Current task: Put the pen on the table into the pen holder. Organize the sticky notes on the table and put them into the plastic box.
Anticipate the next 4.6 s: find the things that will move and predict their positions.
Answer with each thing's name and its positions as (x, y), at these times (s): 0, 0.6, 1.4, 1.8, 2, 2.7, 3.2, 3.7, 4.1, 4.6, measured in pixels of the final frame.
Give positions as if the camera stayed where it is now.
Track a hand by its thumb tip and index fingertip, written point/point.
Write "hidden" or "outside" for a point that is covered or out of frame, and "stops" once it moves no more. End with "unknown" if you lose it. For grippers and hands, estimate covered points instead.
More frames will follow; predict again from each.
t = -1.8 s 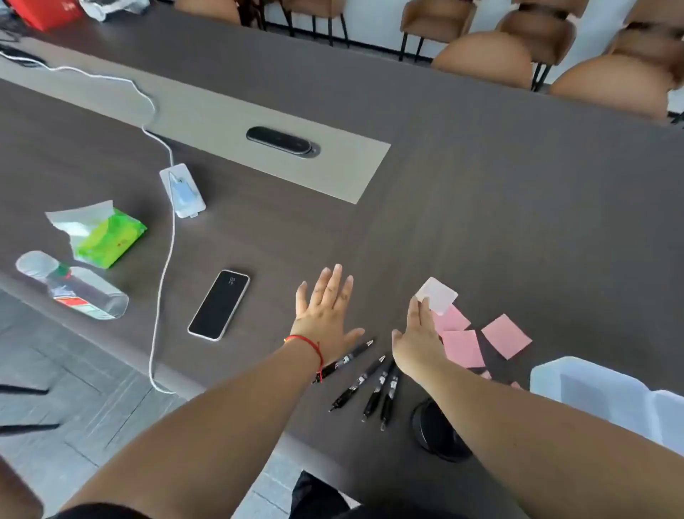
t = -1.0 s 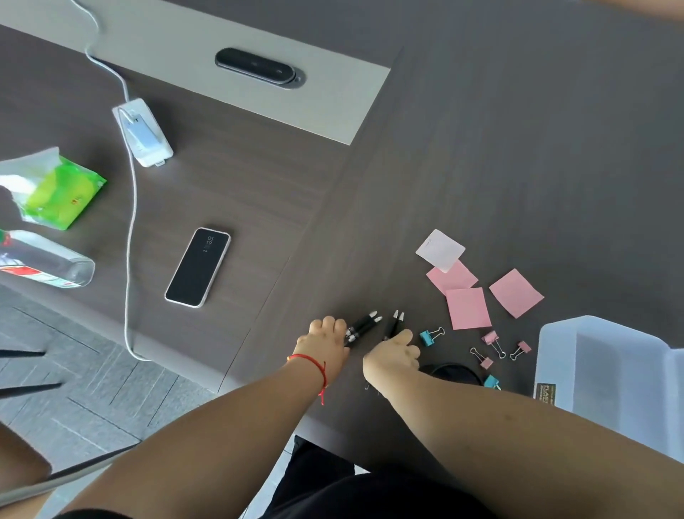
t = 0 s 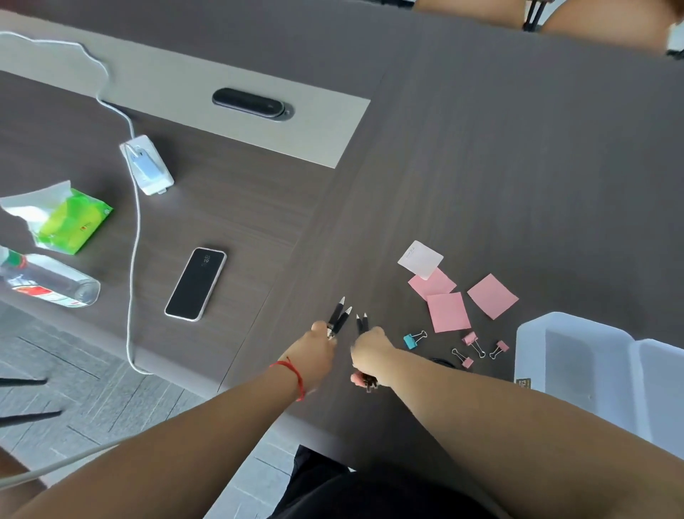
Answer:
pair of black pens: (336, 323) (429, 396) (412, 400) (403, 391) stops
pair of black pens: (364, 337) (474, 397) (447, 399) (442, 383) stops
pale pink sticky note: (420, 260) (420, 260) (420, 260) (420, 260) (420, 260) (419, 253) (393, 261) (404, 277) (407, 279) hidden
pink sticky note: (432, 285) (432, 285) (432, 285) (432, 285) (432, 285) (432, 285) (432, 285) (432, 285) (425, 291) (438, 262)
pink sticky note: (448, 311) (448, 311) (448, 311) (448, 311) (448, 311) (442, 318) (464, 276) (428, 288) (434, 292) (464, 265)
left hand: (329, 336)/(329, 339) (425, 394)/(424, 416) (442, 385)/(428, 375) (427, 300)/(413, 306) (425, 273)/(413, 274) (414, 259)/(409, 259) (397, 269)/(396, 263) (408, 286)/(407, 283) (411, 286)/(408, 285) (426, 246)/(452, 262)
right hand: (353, 370)/(357, 377) (485, 402)/(484, 406) (465, 410)/(475, 405) (487, 334)/(490, 340) (481, 295)/(489, 303) (448, 319)/(463, 308) (476, 273)/(473, 281) (436, 287)/(440, 297) (438, 292)/(441, 292) (461, 269)/(467, 265)

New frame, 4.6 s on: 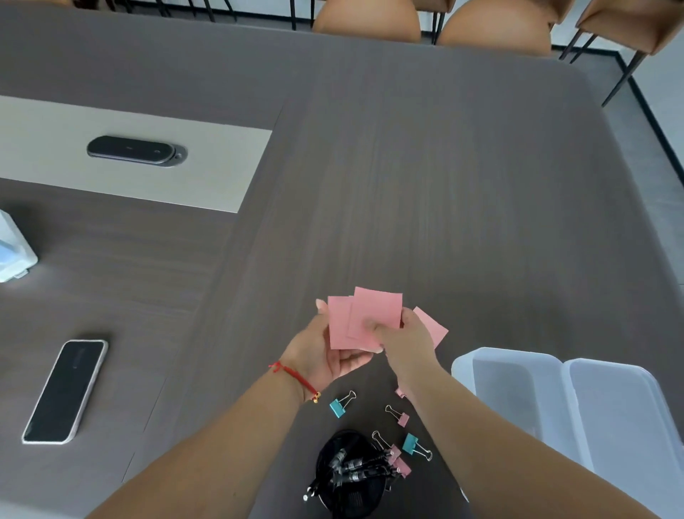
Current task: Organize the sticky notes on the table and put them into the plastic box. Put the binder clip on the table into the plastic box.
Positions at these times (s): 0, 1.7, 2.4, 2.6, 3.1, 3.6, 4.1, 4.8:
pink sticky note: (342, 322) (517, 371) hidden hidden hidden hidden hidden hidden
pink sticky note: (375, 316) (517, 382) (482, 370) (485, 373) (493, 390) stops
pink sticky note: (429, 329) (528, 372) hidden hidden hidden hidden hidden hidden
teal binder clip: (341, 406) hidden hidden hidden hidden hidden (372, 396) hidden
left hand: (328, 303)/(362, 314) (538, 414)/(533, 381) (496, 398)/(467, 353) (498, 395)/(469, 357) (553, 385)/(556, 360) (343, 416)/(372, 387) (363, 413)/(386, 402) (416, 427)/(414, 419)
right hand: (371, 322)/(379, 313) (538, 405)/(531, 389) (500, 406)/(507, 383) (507, 412)/(534, 377) (524, 411)/(539, 385) (430, 446)/(417, 394) (384, 478)/(393, 431) (417, 474)/(412, 447)

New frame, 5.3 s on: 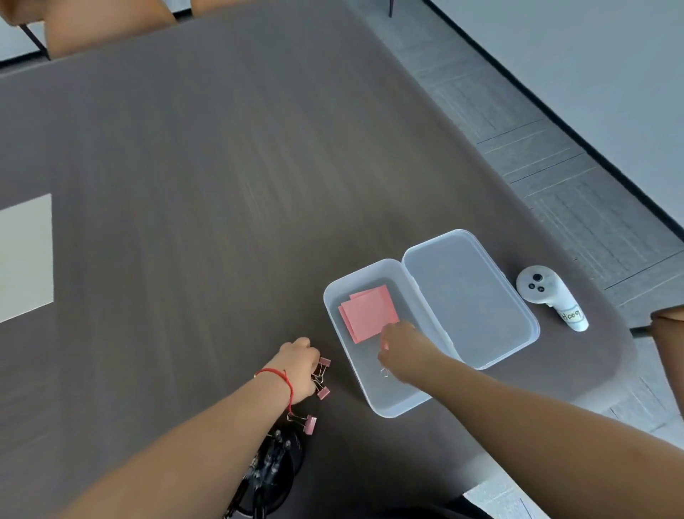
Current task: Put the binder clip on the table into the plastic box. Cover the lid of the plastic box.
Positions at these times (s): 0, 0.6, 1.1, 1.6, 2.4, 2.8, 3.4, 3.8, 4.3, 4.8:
teal binder clip: hidden (356, 370) (396, 372) (394, 374) stops
pink binder clip: hidden (365, 343) hidden hidden (388, 349) stops
pink binder clip: (323, 365) (323, 365) (323, 365) (323, 365) hidden hidden (409, 355) hidden hidden hidden
pink binder clip: (308, 425) (308, 425) (308, 425) (308, 425) (268, 387) (247, 356) (360, 328) (371, 351) stops
left hand: (305, 377)/(311, 371) (375, 363)/(367, 349) (414, 353)/(406, 340) (298, 430)/(301, 394) (259, 395)/(253, 400) (247, 376)/(241, 383) (365, 336)/(367, 336) (268, 368)/(274, 374) (242, 379)/(252, 381) (366, 343)/(357, 345)
right hand: (387, 354)/(383, 348) (395, 367)/(390, 350) (448, 365)/(424, 342) (374, 360)/(356, 339) (323, 393)/(313, 370) (309, 395)/(307, 386) (410, 351)/(398, 341) (341, 415)/(323, 387) (332, 400)/(326, 386) (481, 301)/(500, 273)

